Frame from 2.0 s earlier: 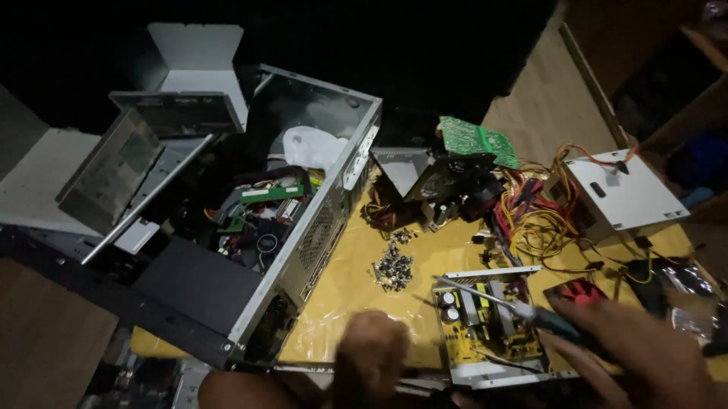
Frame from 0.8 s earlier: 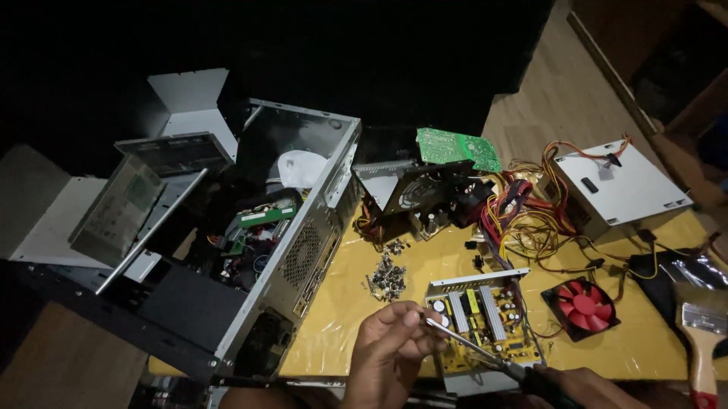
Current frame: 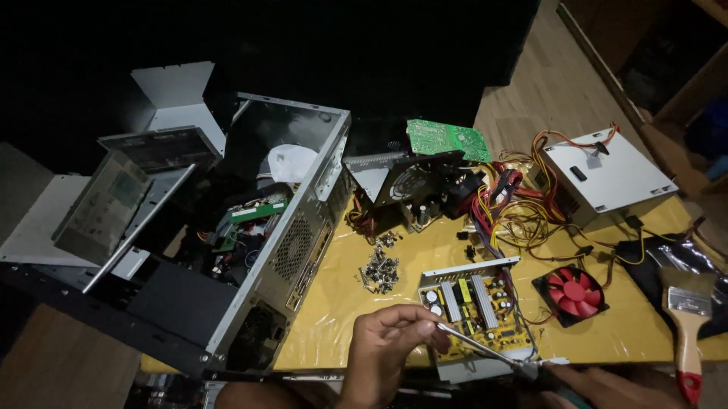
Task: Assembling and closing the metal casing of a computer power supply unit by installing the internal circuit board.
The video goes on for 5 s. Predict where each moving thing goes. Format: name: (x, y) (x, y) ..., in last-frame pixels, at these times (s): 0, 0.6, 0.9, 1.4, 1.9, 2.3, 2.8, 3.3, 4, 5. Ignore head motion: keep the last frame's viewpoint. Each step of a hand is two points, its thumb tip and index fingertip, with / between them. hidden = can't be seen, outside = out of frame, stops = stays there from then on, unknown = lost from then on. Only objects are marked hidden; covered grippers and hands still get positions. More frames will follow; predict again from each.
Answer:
green-handled screwdriver: (530, 370) (536, 370) (553, 350) (557, 362) (506, 341) (515, 350) (487, 346) (482, 346) (485, 337) (480, 344)
open power supply casing with yellow circuit board: (475, 318) (475, 318) (475, 318) (470, 316) (471, 319) (468, 318) (462, 317) (454, 312) (416, 300) (449, 301)
left hand: (434, 324)/(441, 323) (433, 329)/(440, 326) (441, 359)/(428, 316) (436, 367)/(423, 350) (441, 366)/(416, 354) (440, 366)/(418, 354) (436, 368)/(416, 353) (435, 362)/(411, 348) (399, 339)/(403, 321) (446, 365)/(458, 322)
right hand: (550, 396)/(544, 362) (554, 395)/(549, 355) (577, 381)/(571, 350) (595, 389)/(591, 368) (525, 357)/(516, 335) (553, 373)/(526, 342) (498, 393)/(509, 357) outside/(490, 345) (488, 371)/(491, 322) (504, 379)/(488, 331)

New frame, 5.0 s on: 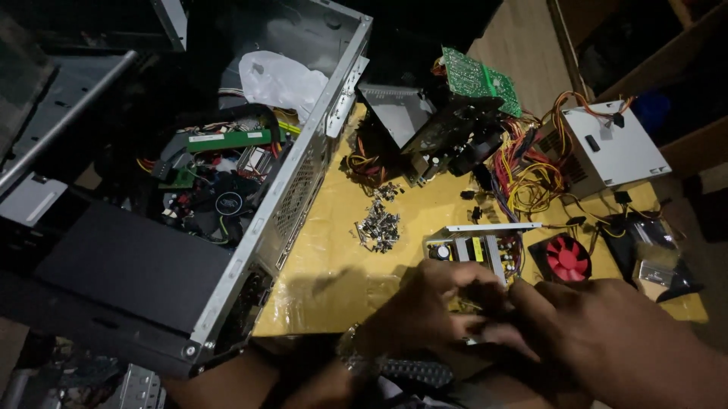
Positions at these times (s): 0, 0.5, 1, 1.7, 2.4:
left hand: (497, 347)/(509, 300) (497, 331)/(504, 301) (368, 263)/(374, 265) (385, 251)/(386, 239) (388, 250)/(397, 240)
right hand: (525, 350)/(511, 303) (530, 385)/(517, 336) (519, 359)/(504, 320) (531, 368)/(527, 345) (465, 349)/(500, 324)

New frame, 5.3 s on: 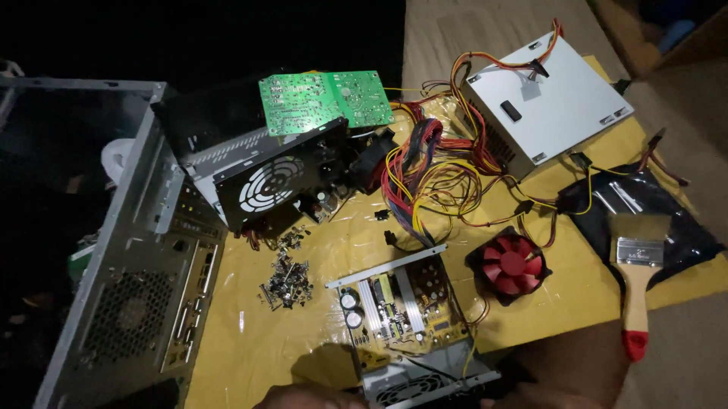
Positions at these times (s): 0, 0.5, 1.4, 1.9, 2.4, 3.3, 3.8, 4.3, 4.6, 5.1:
green-handled screwdriver: hidden hidden (621, 324) (529, 312) (497, 309) (475, 301) (509, 297) (540, 282) (518, 291) (506, 299)
open power supply casing with yellow circuit board: (405, 327) (405, 327) (384, 323) (373, 335) (372, 333) (375, 333) (373, 333) (368, 331) (363, 332) (361, 334)

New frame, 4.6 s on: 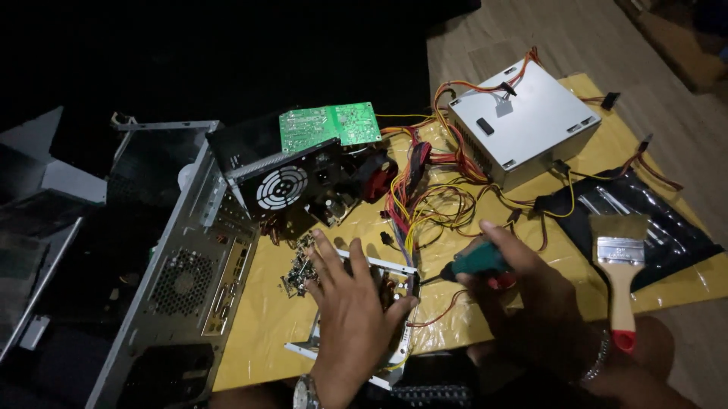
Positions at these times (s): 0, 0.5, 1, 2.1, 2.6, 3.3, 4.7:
green-handled screwdriver: (469, 264) (459, 270) (460, 271) (443, 277) (426, 271) (416, 279) (405, 285)
right hand: (467, 289)/(492, 233) (452, 331)/(475, 259) (450, 340)/(467, 266) (446, 302)/(440, 257) (424, 294)/(413, 250) (412, 297)/(402, 247) (397, 299)/(400, 256)

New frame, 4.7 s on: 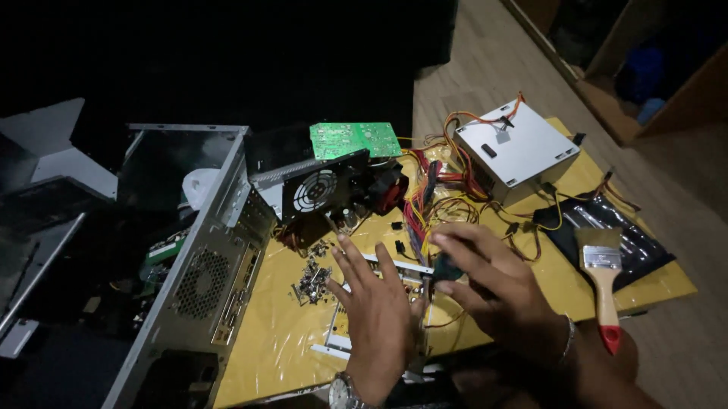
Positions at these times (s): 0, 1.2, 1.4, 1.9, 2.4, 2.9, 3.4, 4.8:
green-handled screwdriver: (445, 269) (449, 269) (443, 270) (447, 264) (458, 254) (455, 264) (451, 269) (550, 259)
open power supply casing with yellow circuit board: (381, 315) (384, 315) (383, 316) (383, 315) (384, 314) (384, 315) (386, 315) (393, 303)
left hand: (427, 293)/(375, 242) (427, 289)/(380, 240) (428, 288)/(380, 240) (426, 293)/(379, 240) (427, 291)/(379, 239) (426, 289)/(379, 239) (427, 292)/(380, 239) (462, 319)/(456, 305)
right hand: (434, 284)/(444, 241) (436, 280)/(434, 246) (433, 283)/(432, 250) (433, 277)/(433, 239) (438, 273)/(447, 231) (434, 283)/(447, 241) (443, 290)/(442, 244) (593, 249)/(605, 201)

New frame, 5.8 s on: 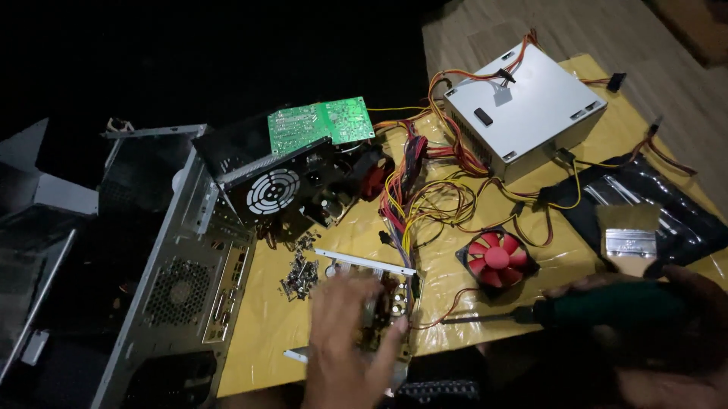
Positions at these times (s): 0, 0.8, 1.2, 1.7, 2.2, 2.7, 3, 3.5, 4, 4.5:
green-handled screwdriver: (557, 311) (514, 301) (486, 289) (445, 263) (433, 262) (392, 273) (388, 276) (388, 280) (381, 270) (397, 268)
left hand: (407, 319)/(382, 279) (408, 285)/(380, 262) (407, 283)/(347, 255) (400, 278)/(357, 262) (400, 283)/(361, 259) (392, 279)/(361, 258) (394, 281)/(359, 260) (390, 280)/(357, 261) (405, 284)/(356, 271) (400, 279)/(354, 269)
right hand: (644, 284)/(577, 279) (594, 280)/(531, 280) (551, 335)/(543, 273) (461, 284)/(473, 230) (443, 276)/(447, 231) (390, 293)/(380, 256) (386, 297)/(374, 258) (378, 301)/(369, 261) (378, 290)/(361, 251) (358, 291)/(369, 251)

